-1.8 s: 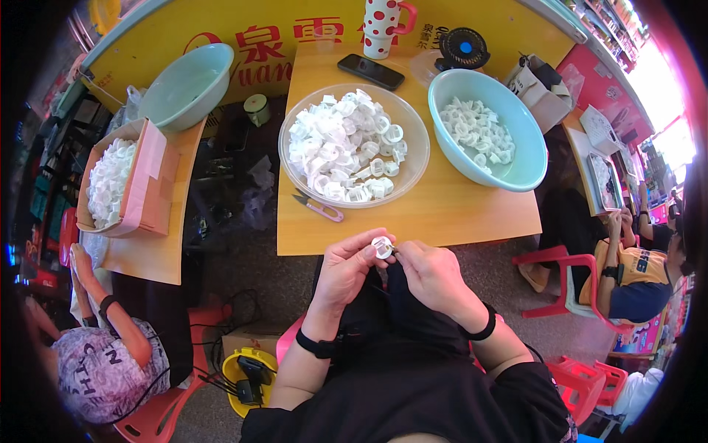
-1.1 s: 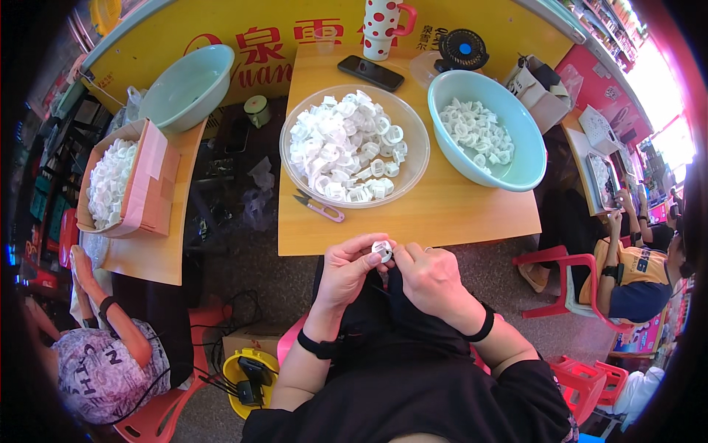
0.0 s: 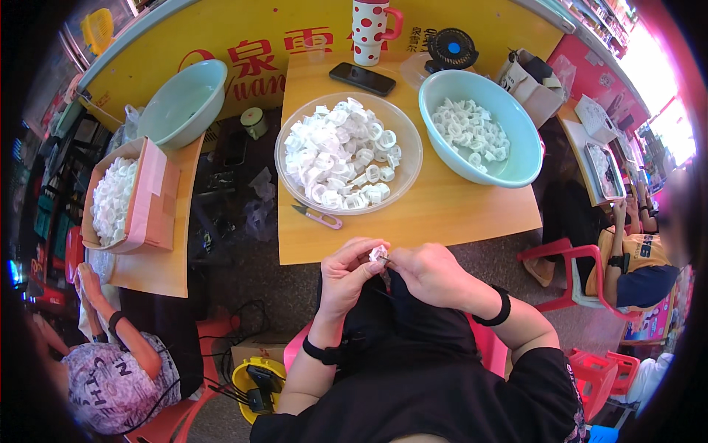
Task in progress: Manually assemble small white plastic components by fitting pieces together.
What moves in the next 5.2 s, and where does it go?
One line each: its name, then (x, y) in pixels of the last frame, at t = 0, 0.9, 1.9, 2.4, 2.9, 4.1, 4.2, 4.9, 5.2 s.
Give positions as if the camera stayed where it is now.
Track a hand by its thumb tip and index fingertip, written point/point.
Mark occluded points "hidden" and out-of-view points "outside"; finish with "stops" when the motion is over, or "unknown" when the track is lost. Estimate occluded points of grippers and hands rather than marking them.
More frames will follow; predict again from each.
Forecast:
left hand: (381, 264)/(381, 241) (375, 259)/(380, 236) (375, 263)/(379, 239) (376, 264)/(381, 244) (378, 264)/(385, 244) (381, 269)/(388, 249) (381, 269)/(388, 249) (386, 261)/(387, 230) (385, 260)/(393, 234)
right hand: (395, 266)/(393, 264) (396, 265)/(399, 276) (406, 266)/(406, 252) (405, 268)/(404, 246) (403, 266)/(405, 250) (407, 265)/(411, 256) (407, 265)/(412, 257) (391, 275)/(388, 253) (463, 168)/(471, 146)

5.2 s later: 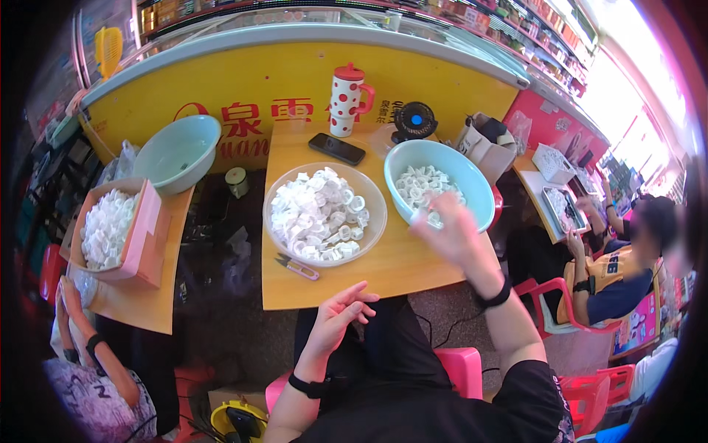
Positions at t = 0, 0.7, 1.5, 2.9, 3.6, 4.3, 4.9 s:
small white plastic component: hidden hidden (370, 281) (351, 296) (352, 298) (360, 303) (355, 300)
left hand: (357, 304)/(364, 283) (361, 289)/(368, 275) (349, 290)/(357, 274) (349, 300)/(353, 285) (351, 302)/(354, 288) (361, 306)/(367, 295) (350, 301)/(358, 290)
right hand: (421, 223)/(427, 204) (371, 195)/(364, 189) (370, 281)/(364, 263) (376, 304)/(373, 300) (378, 312)/(374, 302) (386, 316)/(386, 311) (376, 307)/(374, 305)

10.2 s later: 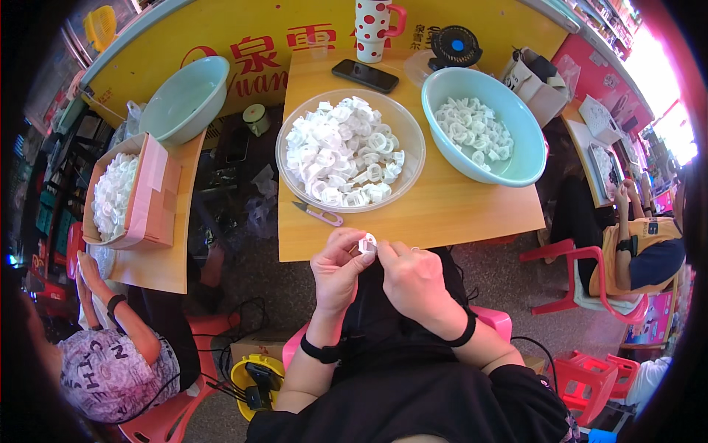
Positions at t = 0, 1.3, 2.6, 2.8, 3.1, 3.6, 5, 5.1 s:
small white plastic component: (367, 244) (369, 247) (390, 256) hidden hidden hidden hidden hidden
left hand: (373, 257)/(365, 233) (370, 260)/(365, 236) (376, 261)/(377, 221) (374, 255)/(377, 221) (373, 252)/(380, 227) (375, 250)/(383, 230) (363, 247)/(373, 232) (364, 245)/(374, 230)
right hand: (387, 265)/(387, 257) (399, 269)/(395, 248) (390, 267)/(389, 251) (460, 157)/(464, 133) (396, 146)/(387, 129) (401, 155)/(401, 147) (404, 252)/(393, 236) (405, 255)/(395, 238)

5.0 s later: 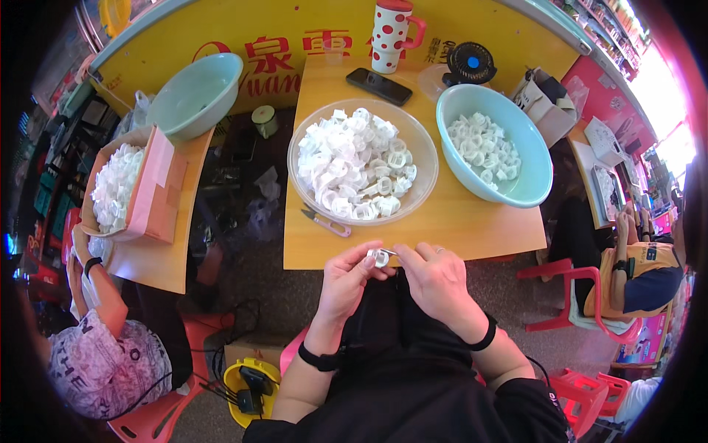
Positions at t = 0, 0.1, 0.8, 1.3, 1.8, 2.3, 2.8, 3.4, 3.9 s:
thin metal pick tool: (393, 254) (393, 254) (394, 267) (397, 269) (395, 270) (394, 271) (390, 264) (397, 269) (391, 263)
left hand: (370, 259)/(380, 244) (371, 257)/(381, 242) (373, 264)/(384, 251) (376, 266)/(386, 252) (381, 268)/(391, 256) (374, 267)/(383, 252) (372, 262)/(379, 244) (375, 265)/(384, 245) (376, 266)/(384, 247)
right hand: (409, 266)/(400, 249) (410, 269)/(402, 252) (412, 279)/(405, 264) (419, 280)/(416, 268) (417, 277)/(412, 256) (418, 286)/(417, 279) (408, 282)/(414, 268) (406, 277)/(406, 279) (415, 280)/(410, 261)

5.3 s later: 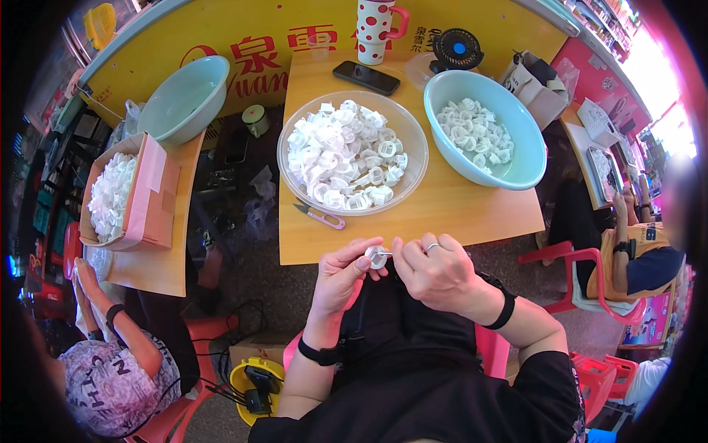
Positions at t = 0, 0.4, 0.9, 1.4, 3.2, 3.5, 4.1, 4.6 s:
left hand: (368, 259)/(378, 241) (371, 262)/(383, 243) (366, 257)/(382, 243) (367, 259)/(385, 246) (369, 261)/(384, 246) (373, 260)/(386, 245) (372, 260)/(391, 249) (373, 262)/(393, 253)
right hand: (410, 264)/(406, 243) (410, 264)/(408, 253) (415, 262)/(417, 257) (414, 264)/(413, 253) (419, 271)/(420, 262) (416, 270)/(414, 254) stops

